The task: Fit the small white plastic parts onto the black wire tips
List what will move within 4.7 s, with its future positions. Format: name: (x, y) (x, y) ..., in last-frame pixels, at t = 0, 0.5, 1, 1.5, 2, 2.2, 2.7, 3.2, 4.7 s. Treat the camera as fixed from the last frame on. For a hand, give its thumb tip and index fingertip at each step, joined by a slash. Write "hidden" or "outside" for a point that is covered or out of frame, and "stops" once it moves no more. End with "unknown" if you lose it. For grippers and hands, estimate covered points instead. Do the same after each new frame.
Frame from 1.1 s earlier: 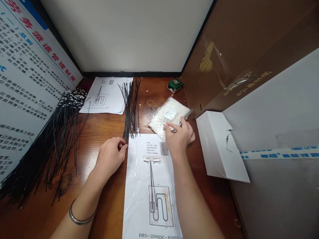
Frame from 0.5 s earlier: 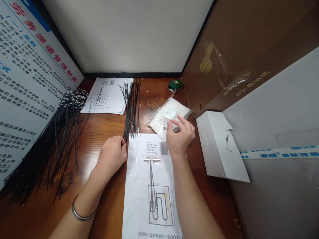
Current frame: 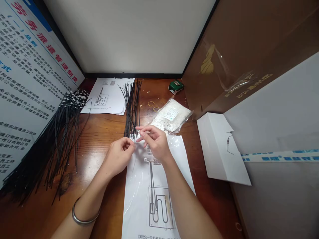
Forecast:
thin black wire: hidden (136, 135) (134, 150) (138, 149) (139, 159) (136, 159) (136, 168) (134, 171) (133, 175)
left hand: (133, 145)/(133, 149) (136, 135)/(136, 143) (135, 143)/(133, 152) (140, 153)/(134, 161) (142, 151)/(137, 162) (141, 148)/(139, 159) (142, 156)/(132, 166) (141, 155)/(130, 165) (145, 133)/(146, 133)
right hand: (140, 132)/(140, 134) (136, 139)/(139, 141) (137, 136)/(139, 137) (135, 140)/(135, 142) (135, 140)/(134, 142) (134, 142)/(132, 143) (139, 134)/(139, 136) (146, 129)/(145, 129) (148, 129)/(148, 130)

